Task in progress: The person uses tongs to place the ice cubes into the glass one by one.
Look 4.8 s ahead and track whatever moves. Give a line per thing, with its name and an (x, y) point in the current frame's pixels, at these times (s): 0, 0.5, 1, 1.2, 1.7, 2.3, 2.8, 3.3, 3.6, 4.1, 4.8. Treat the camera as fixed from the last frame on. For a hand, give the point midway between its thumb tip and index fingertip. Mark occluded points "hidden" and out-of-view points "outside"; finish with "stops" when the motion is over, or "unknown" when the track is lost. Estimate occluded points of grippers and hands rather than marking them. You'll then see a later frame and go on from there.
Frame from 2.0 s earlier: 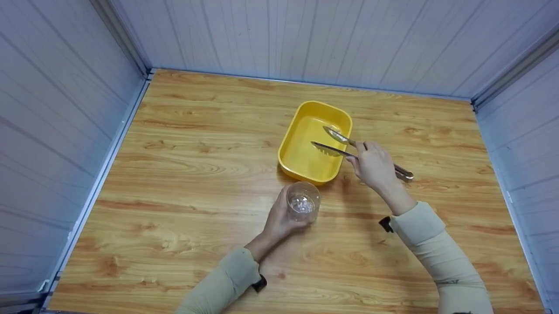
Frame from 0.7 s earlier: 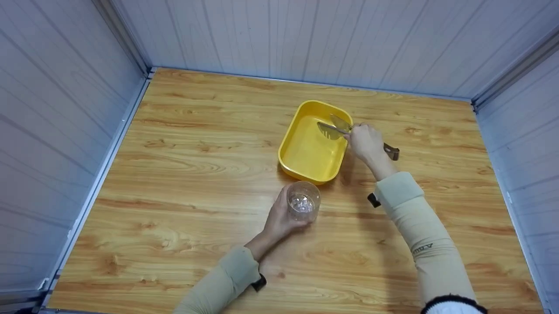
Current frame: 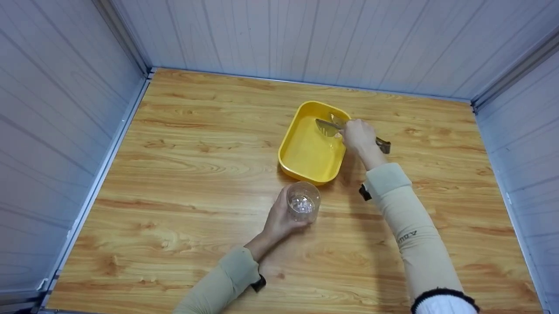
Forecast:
metal tongs: (353, 133) (350, 134) (350, 134) (350, 135) (351, 135) (354, 136) (355, 136) (356, 136) (358, 138) (359, 139) (359, 148)
clear ice cube: (333, 119) (333, 119) (331, 122) (330, 124) hidden hidden (326, 157) stops
right hand: (341, 131) (338, 132) (338, 131) (338, 133) (340, 133) (341, 134) (344, 134) (345, 134) (346, 135) (347, 137) (346, 144)

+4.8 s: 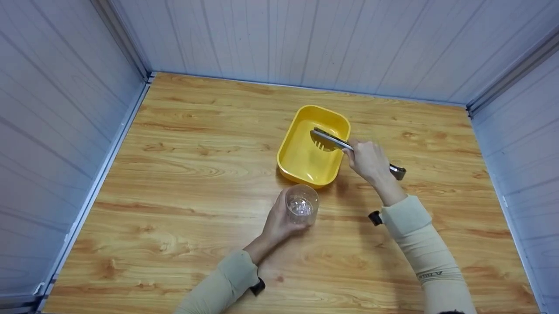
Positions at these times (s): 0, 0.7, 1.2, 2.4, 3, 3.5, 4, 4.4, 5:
metal tongs: (357, 152) (359, 166) (360, 181) (362, 168) (358, 159) (355, 157) (355, 154) stops
right hand: (344, 148) (344, 160) (342, 176) (347, 161) (342, 155) stops

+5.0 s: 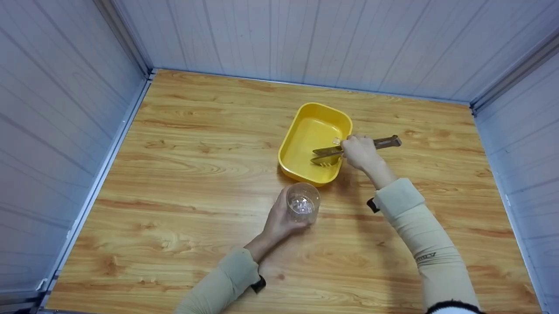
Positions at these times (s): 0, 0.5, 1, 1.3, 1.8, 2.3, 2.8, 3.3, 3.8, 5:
metal tongs: (355, 148) (356, 148) (356, 149) (356, 151) (357, 152) (359, 154) (363, 162) (361, 176) (358, 189) (356, 191)
clear ice cube: (325, 158) (324, 159) (324, 160) (324, 160) (323, 157) (322, 155) (320, 158) (314, 171) (308, 186) (303, 203)
right hand: (342, 151) (342, 151) (342, 152) (344, 153) (344, 154) (344, 154) (345, 157) (344, 171) (340, 185) (339, 187)

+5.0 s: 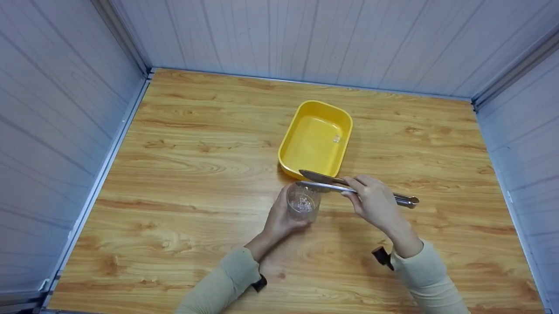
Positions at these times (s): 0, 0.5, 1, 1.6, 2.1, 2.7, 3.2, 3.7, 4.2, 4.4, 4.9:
metal tongs: (357, 189) (361, 183) (364, 174) (367, 163) (369, 153) (366, 141) (363, 139) (359, 140) stops
right hand: (339, 185) (342, 179) (346, 169) (350, 157) (352, 147) (350, 137) (348, 137) (344, 137) stops

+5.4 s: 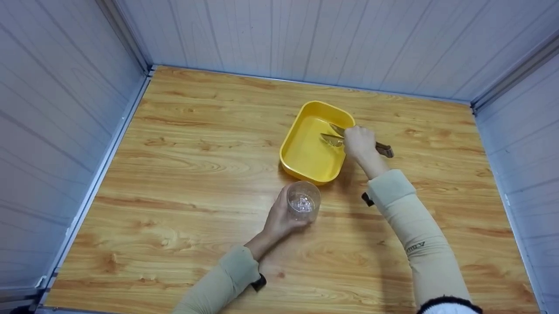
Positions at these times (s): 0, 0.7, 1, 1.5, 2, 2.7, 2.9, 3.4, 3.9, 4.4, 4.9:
metal tongs: (358, 141) (359, 145) (359, 146) (358, 147) (359, 150) (364, 152) (365, 154) (365, 164) (361, 181) (356, 198) (354, 207)
clear ice cube: (338, 140) (338, 141) (338, 142) (336, 143) (334, 142) (332, 138) (330, 139) (326, 143) (317, 161) (310, 181) (307, 190)
right hand: (347, 140) (347, 140) (348, 140) (349, 142) (349, 146) (351, 148) (351, 148) (353, 156) (349, 175) (344, 192) (340, 201)

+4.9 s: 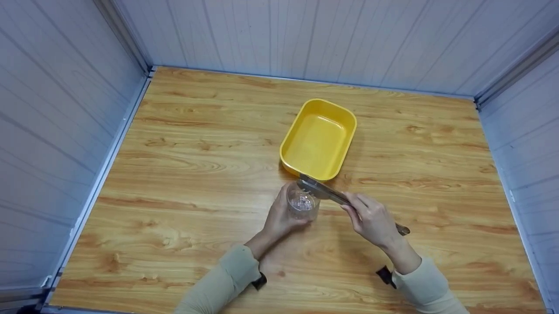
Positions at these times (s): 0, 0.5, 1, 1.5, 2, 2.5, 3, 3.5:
metal tongs: (354, 205) (353, 209) (353, 208) (357, 203) (367, 195) (380, 187) (381, 183) (380, 181)
right hand: (339, 199) (338, 202) (341, 201) (349, 198) (360, 191) (370, 183) (375, 176) (374, 172)

